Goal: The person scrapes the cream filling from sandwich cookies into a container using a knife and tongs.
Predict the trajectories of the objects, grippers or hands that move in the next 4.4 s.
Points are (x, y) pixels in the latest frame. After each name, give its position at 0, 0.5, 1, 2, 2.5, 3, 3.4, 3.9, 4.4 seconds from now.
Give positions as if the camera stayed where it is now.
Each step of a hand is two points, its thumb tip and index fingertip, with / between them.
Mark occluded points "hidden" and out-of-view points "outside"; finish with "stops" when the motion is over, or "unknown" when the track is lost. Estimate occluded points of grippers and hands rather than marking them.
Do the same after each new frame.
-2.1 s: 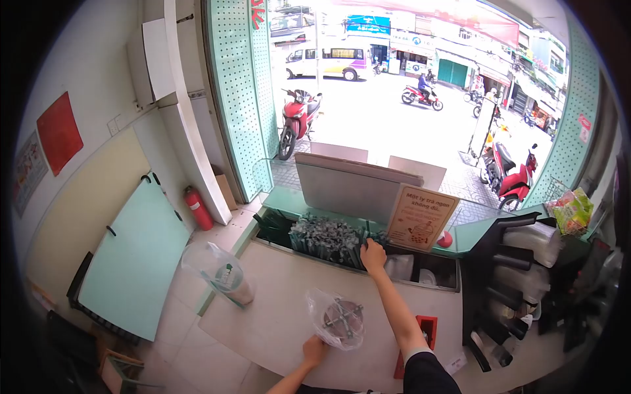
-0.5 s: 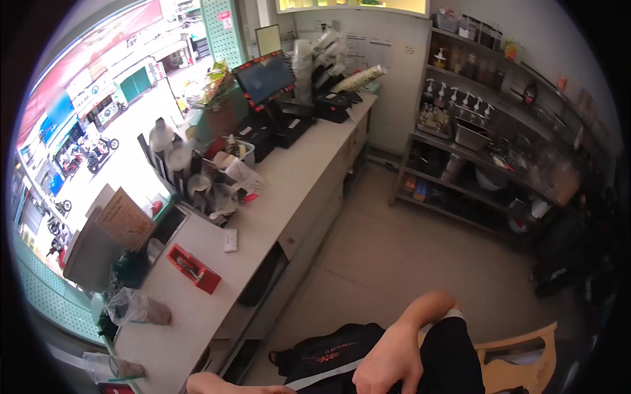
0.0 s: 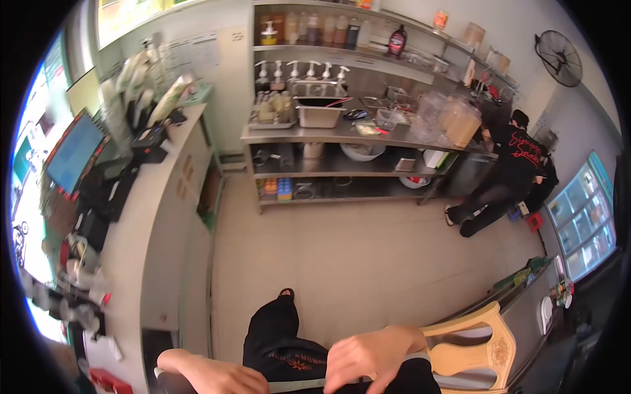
left hand: outside (371, 161)/(373, 162) (370, 127)/(370, 128) (358, 127)/(355, 123) (357, 121)/(357, 118) (359, 118)/(360, 118) (359, 118)/(360, 118) stops
right hand: outside (404, 220)/(406, 220) (406, 161)/(407, 161) (386, 133)/(386, 132) (384, 137)/(383, 136) stops

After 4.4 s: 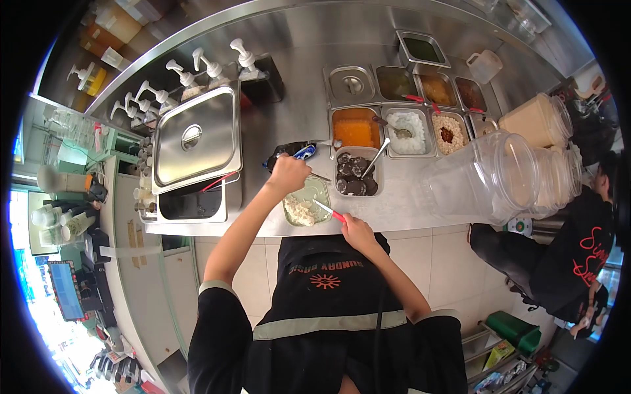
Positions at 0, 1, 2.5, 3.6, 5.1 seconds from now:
red-handled knife: (332, 212) (332, 210) (353, 216) (348, 215) (349, 208)
small metal tongs: (317, 175) (294, 194) (295, 163) (278, 162) (279, 176)
left hand: (298, 177)/(299, 177) (281, 193)/(287, 180) (293, 174)/(292, 164) (275, 171)/(277, 178) (273, 184)/(269, 184)
right hand: (345, 226)/(346, 219) (342, 223)/(344, 215) (365, 222)/(365, 219) (361, 221)/(361, 218) (359, 216)/(360, 210)

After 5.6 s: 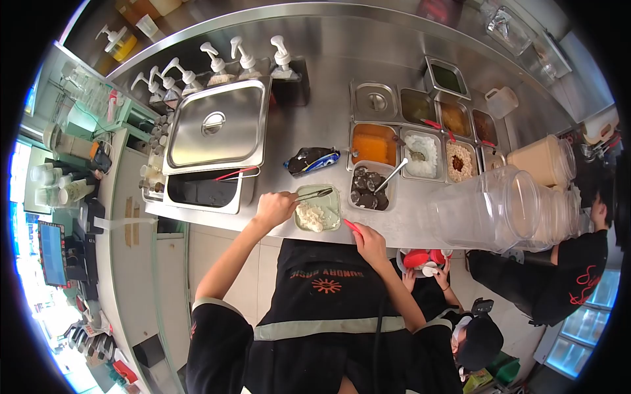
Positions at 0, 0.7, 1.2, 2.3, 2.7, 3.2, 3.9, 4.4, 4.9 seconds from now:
red-handled knife: (347, 223) (347, 216) (347, 216) (342, 207) (343, 208) (351, 218) (349, 212) stops
small metal tongs: (310, 196) (313, 200) (311, 199) (287, 191) (303, 195) (342, 179) (309, 201) stops
chocolate sandwich cookie with cream: (324, 192) (327, 206) (324, 204) (331, 194) stops
plain dark cookie half: hidden hidden hidden (318, 192) (319, 192) (361, 171) hidden hidden hidden
left hand: (298, 203)/(292, 201) (298, 196)/(297, 195) (293, 195)/(299, 192) (281, 202)/(274, 203) (291, 203)/(289, 207) (325, 190)/(324, 192) (298, 208)/(298, 210) stops
right hand: (356, 232)/(356, 225) (358, 226)/(357, 216) (358, 225)/(356, 216) (350, 219)/(348, 207) (350, 217)/(349, 207) (357, 226)/(357, 215) (356, 222)/(356, 213) stops

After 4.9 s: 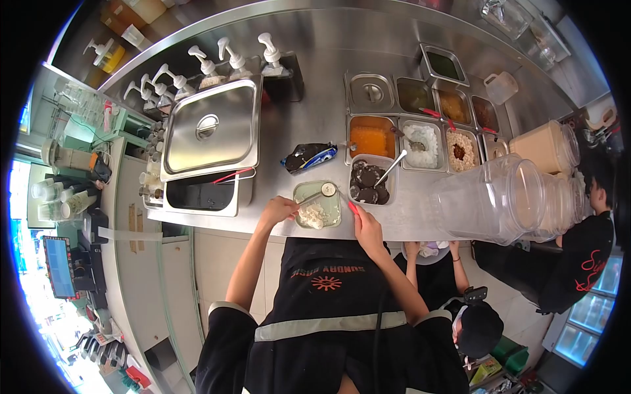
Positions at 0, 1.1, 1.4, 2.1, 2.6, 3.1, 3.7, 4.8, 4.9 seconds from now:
red-handled knife: (351, 206) (338, 209) (339, 208) (337, 208) (347, 210) (347, 216) (345, 218) (340, 214) (337, 217)
small metal tongs: (310, 199) (307, 206) (304, 212) (307, 216) (312, 215) (323, 220) (316, 212) (310, 221) (310, 219)
chocolate sandwich cookie with cream: (328, 189) (322, 193) (318, 199) (325, 199) (325, 201) (324, 202) (325, 197) stops
left hand: (297, 206)/(298, 208) (297, 215)/(298, 218) (294, 221)/(296, 225) (296, 227)/(298, 229) (304, 225)/(303, 231) (315, 231)/(314, 237) (311, 227)/(311, 229) (302, 233)/(305, 235) (303, 232)/(305, 234)
right hand: (357, 216)/(358, 206) (349, 224)/(343, 208) (351, 224)/(345, 208) (348, 223)/(339, 209) (353, 223)/(351, 208) (354, 225)/(351, 215) (354, 226)/(352, 219) (351, 227)/(344, 214) (351, 228)/(344, 215)

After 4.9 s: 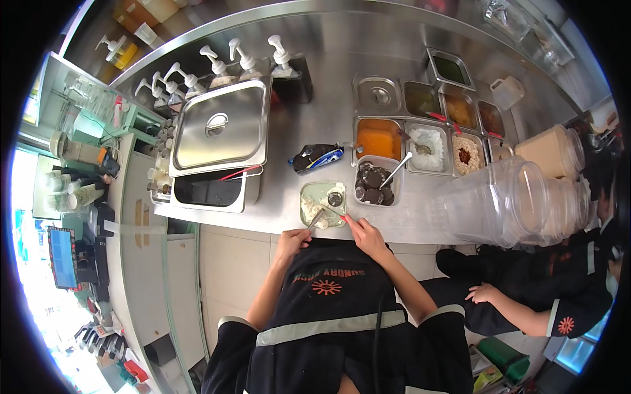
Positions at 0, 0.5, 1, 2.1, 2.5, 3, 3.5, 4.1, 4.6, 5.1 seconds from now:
red-handled knife: (342, 217) (355, 215) (351, 218) (357, 217) (352, 224) (351, 222) (360, 212) (350, 208) (350, 208) (345, 221)
small metal tongs: (315, 219) (327, 211) (324, 220) (318, 213) (316, 176) (306, 166) (300, 183) (306, 200) stops
chocolate sandwich cookie with cream: hidden hidden hidden hidden hidden hidden (315, 170) (316, 193) stops
left hand: (307, 231)/(310, 234) (321, 224)/(322, 229) (314, 231)/(316, 234) (311, 227)/(314, 229) (316, 191)/(318, 193) (299, 174)/(299, 179) (292, 194)/(291, 194) (299, 209)/(294, 210) stops
right hand: (355, 228)/(349, 215) (361, 224)/(360, 214) (361, 233)/(355, 218) (362, 229)/(360, 216) (359, 231)/(357, 223) (359, 230)/(357, 222) (365, 222)/(365, 211) (356, 222)/(356, 209) (357, 223)/(356, 208) (351, 230)/(346, 218)

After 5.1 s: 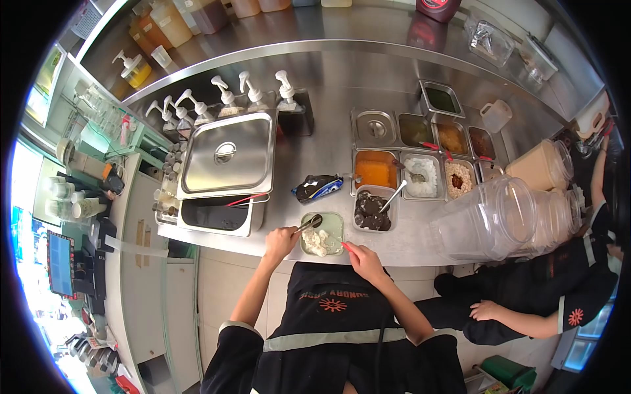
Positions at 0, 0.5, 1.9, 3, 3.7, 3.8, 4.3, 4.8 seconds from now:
red-handled knife: (345, 245) (367, 258) (352, 239) (350, 239) (342, 233) (345, 229) (351, 241) (353, 250)
small metal tongs: (305, 227) (307, 226) (324, 226) (326, 227) (296, 222) (298, 222) (312, 235) (316, 234)
chocolate sandwich cookie with cream: (315, 221) (318, 220) (333, 229) hidden (322, 219) stops
left hand: (300, 233)/(296, 233) (301, 233)/(297, 232) (311, 225)/(312, 222) (316, 225)/(314, 223) (292, 234)/(290, 229) (294, 235)/(291, 231) (302, 243)/(300, 244) (303, 237)/(303, 237)
right hand: (351, 254)/(346, 243) (375, 261)/(368, 254) (362, 248)/(359, 238) (359, 246)/(355, 236) (352, 242)/(349, 232) (352, 238)/(351, 228) (360, 248)/(359, 241) (364, 257)/(363, 251)

